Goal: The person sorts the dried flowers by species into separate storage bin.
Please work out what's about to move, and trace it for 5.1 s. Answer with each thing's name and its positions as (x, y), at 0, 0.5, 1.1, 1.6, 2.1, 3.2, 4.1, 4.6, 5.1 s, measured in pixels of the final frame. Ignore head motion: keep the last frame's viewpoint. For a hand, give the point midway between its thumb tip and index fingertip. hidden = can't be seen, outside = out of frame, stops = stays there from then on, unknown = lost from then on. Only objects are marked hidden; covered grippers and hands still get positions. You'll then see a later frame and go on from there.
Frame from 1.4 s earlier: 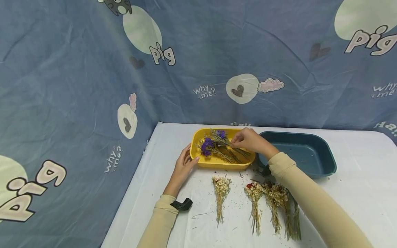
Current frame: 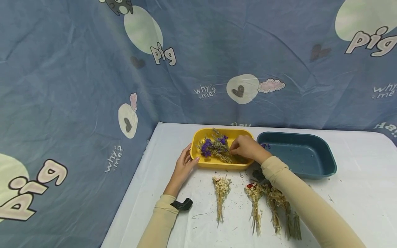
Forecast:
purple dried flower bunch: (296, 219) (296, 219) (296, 219) (296, 219) (296, 219) (296, 219) (296, 219) (297, 207) (298, 205)
right hand: (223, 153) (227, 148) (240, 146) (251, 148) (262, 159) (294, 177) (293, 202) (288, 206) (290, 204)

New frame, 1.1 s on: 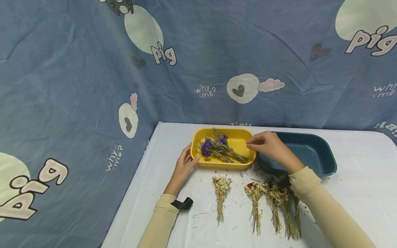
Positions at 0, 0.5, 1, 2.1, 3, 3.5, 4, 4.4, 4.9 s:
purple dried flower bunch: (296, 207) (296, 207) (296, 207) (296, 207) (296, 207) (298, 205) (298, 204) (301, 200) (299, 195)
right hand: (240, 145) (251, 148) (263, 158) (294, 176) (293, 201) (289, 206) (290, 204) (291, 198) (289, 194)

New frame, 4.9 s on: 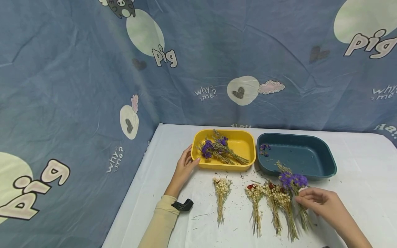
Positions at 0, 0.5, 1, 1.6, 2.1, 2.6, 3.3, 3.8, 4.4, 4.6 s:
purple dried flower bunch: (297, 195) (286, 184) (275, 173) (261, 160) (253, 149) (244, 141) (234, 143) (231, 146) stops
right hand: (289, 195) (280, 187) (269, 177) (255, 163) (247, 153) (237, 146) (228, 145) (225, 148) stops

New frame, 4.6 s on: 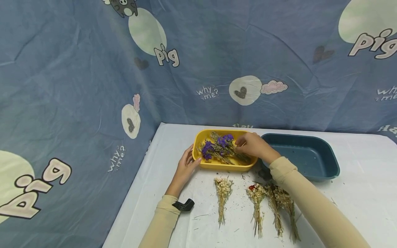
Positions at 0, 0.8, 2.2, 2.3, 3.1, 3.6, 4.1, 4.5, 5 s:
left hand: (192, 150) (192, 150) (213, 195) (214, 198) (218, 201) (218, 199) (217, 192) stops
right hand: (228, 148) (261, 141) (323, 162) stops

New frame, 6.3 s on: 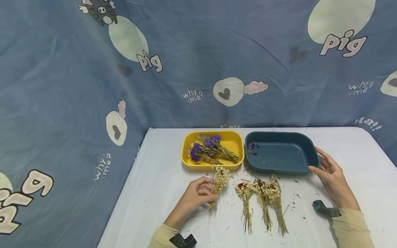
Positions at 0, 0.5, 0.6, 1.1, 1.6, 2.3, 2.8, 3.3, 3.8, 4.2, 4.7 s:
cream dried flower bunch: (218, 186) (230, 174) (232, 172) (241, 162) (252, 153) (267, 148) (271, 149) stops
left hand: (212, 189) (222, 178) (224, 175) (233, 166) (243, 157) (258, 150) (263, 151) (264, 155) (264, 153) (263, 151) (255, 153)

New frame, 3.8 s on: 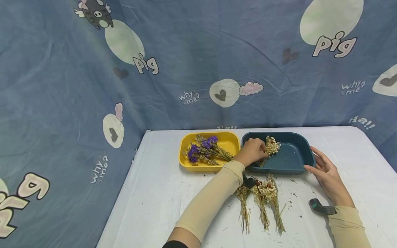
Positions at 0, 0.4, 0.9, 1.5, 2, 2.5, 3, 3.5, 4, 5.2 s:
cream and red dried flower bunch: (243, 202) (243, 202) (243, 202) (243, 202) (243, 202) (244, 202) (240, 199) (236, 195) (233, 191) (226, 181)
left hand: (261, 153) (259, 151) (252, 153) (241, 172) (238, 196) (239, 206) (232, 202) (228, 198) (224, 193) (220, 184)

